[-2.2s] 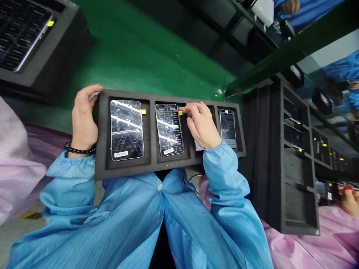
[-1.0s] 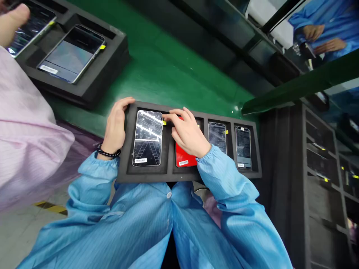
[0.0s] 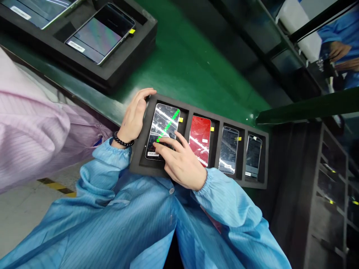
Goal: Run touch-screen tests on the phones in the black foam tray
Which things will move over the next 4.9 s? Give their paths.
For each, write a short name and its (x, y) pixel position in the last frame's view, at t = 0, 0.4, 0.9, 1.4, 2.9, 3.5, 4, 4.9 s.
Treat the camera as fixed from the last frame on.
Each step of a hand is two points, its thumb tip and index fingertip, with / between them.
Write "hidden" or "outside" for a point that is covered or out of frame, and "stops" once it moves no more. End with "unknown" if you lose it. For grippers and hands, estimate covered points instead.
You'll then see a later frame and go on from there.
left hand: (142, 99)/(156, 93) (142, 99)/(156, 94) (141, 99)/(156, 93) (141, 99)/(157, 93) (127, 175)/(139, 146) (153, 170)/(161, 139) (163, 139)/(164, 112) (142, 180)/(149, 155)
right hand: (169, 160)/(153, 152) (158, 174)/(142, 169) (169, 117)/(157, 110) (173, 134)/(159, 126) (213, 176)/(204, 172) (208, 167)/(199, 165) (208, 167)/(200, 164) (203, 177)/(195, 167)

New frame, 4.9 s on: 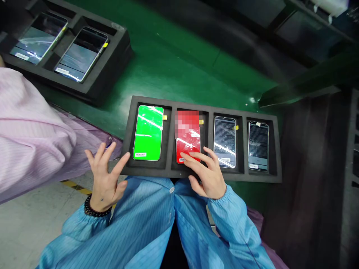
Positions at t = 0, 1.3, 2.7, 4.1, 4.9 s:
smartphone with protective film and two white labels: (188, 137) (188, 137) (191, 143) (201, 147) (201, 145)
left hand: (127, 179)/(130, 154) (130, 177)/(135, 152) (191, 127)/(188, 117) (192, 106)/(214, 128) (190, 104)/(218, 132)
right hand: (191, 172)/(181, 162) (190, 177)/(181, 159) (226, 155)/(218, 144) (204, 148)/(205, 153) (202, 166)/(201, 168)

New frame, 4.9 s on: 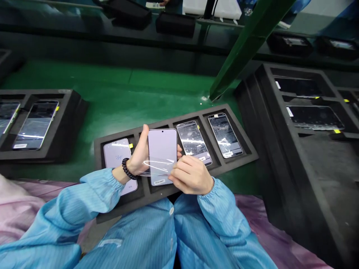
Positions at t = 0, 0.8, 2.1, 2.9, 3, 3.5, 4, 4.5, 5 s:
smartphone with protective film and two white labels: (163, 157) (176, 184) (177, 182) (175, 182) (174, 180) (173, 171) (173, 172) (164, 151) (162, 159)
left hand: (144, 125)/(175, 138) (164, 131)/(203, 175) (170, 137)/(203, 156) (176, 140)/(200, 172) (175, 138)/(199, 174) (168, 134)/(198, 159) (168, 136)/(196, 158) (151, 114)/(180, 129) (145, 130)/(154, 131)
right hand: (168, 175)/(173, 177) (198, 237)/(193, 232) (181, 213)/(191, 220) (187, 151)/(182, 161) (183, 144)/(178, 155) (187, 135)/(177, 143) (188, 137)/(177, 141) (207, 137)/(205, 148) (212, 152)/(211, 159)

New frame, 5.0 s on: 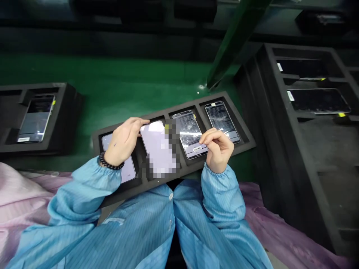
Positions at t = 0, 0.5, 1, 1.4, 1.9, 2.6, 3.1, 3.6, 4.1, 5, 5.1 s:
smartphone with blue-marked protective film: (121, 163) (121, 163) (118, 167) (110, 172) (97, 167) (154, 186) (155, 191) (163, 186) (170, 189) (173, 182) (172, 181)
smartphone with protective film and two white labels: (158, 148) (149, 135) stops
left hand: (138, 119)/(149, 122) (118, 140)/(116, 134) (112, 140)/(115, 144) (113, 171)/(106, 159) (81, 150)/(109, 147) (131, 167)/(176, 181) (127, 174)/(178, 190) unknown
right hand: (206, 139)/(205, 146) (205, 139)/(203, 145) (204, 139)/(202, 145) (178, 200)/(173, 213) (153, 175)/(144, 178) (149, 241)/(173, 224) (152, 246)/(173, 229) (169, 172)/(179, 183) (191, 150)/(174, 149) (187, 149)/(170, 149) (185, 147)/(170, 147)

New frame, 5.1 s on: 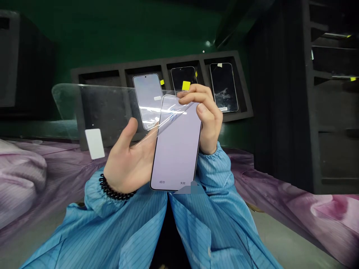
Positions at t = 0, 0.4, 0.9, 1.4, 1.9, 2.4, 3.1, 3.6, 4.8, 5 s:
smartphone with blue-marked protective film: (176, 143) (168, 141) (106, 108) (112, 103) stops
left hand: (139, 112)/(175, 116) (124, 110)/(161, 114) (52, 85)/(97, 88) (101, 143)/(100, 126) (101, 147)/(94, 126) (101, 148)/(97, 121) (97, 151)/(87, 121) (98, 149)/(89, 121) (92, 134)/(92, 103) (102, 115)/(102, 89)
right hand: (195, 102)/(176, 103) (210, 97)/(207, 85) (196, 112)/(189, 108) (159, 129)/(149, 122) (156, 131)/(147, 119) (158, 131)/(148, 116) (157, 130)/(149, 119) (156, 131)/(148, 117) (168, 101)/(159, 94) (168, 95)/(161, 91)

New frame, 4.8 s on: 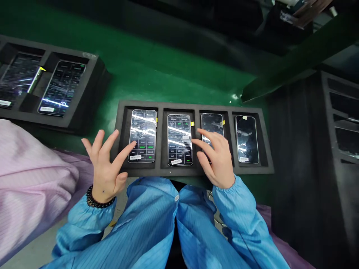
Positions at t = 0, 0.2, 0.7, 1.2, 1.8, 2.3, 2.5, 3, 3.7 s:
left hand: (125, 173)/(133, 143) (138, 155)/(144, 130) (139, 154)/(145, 131) (140, 154)/(145, 132) (148, 151)/(151, 132) (146, 151)/(146, 127) (144, 151)/(144, 127) (122, 155)/(126, 129) (122, 155)/(128, 131)
right hand: (198, 151)/(190, 141) (197, 143)/(191, 136) (195, 143)/(190, 141) (194, 144)/(188, 141) (193, 144)/(187, 135) (193, 144)/(190, 132) (194, 144)/(189, 135) (181, 166)/(174, 161) (189, 163)/(182, 164)

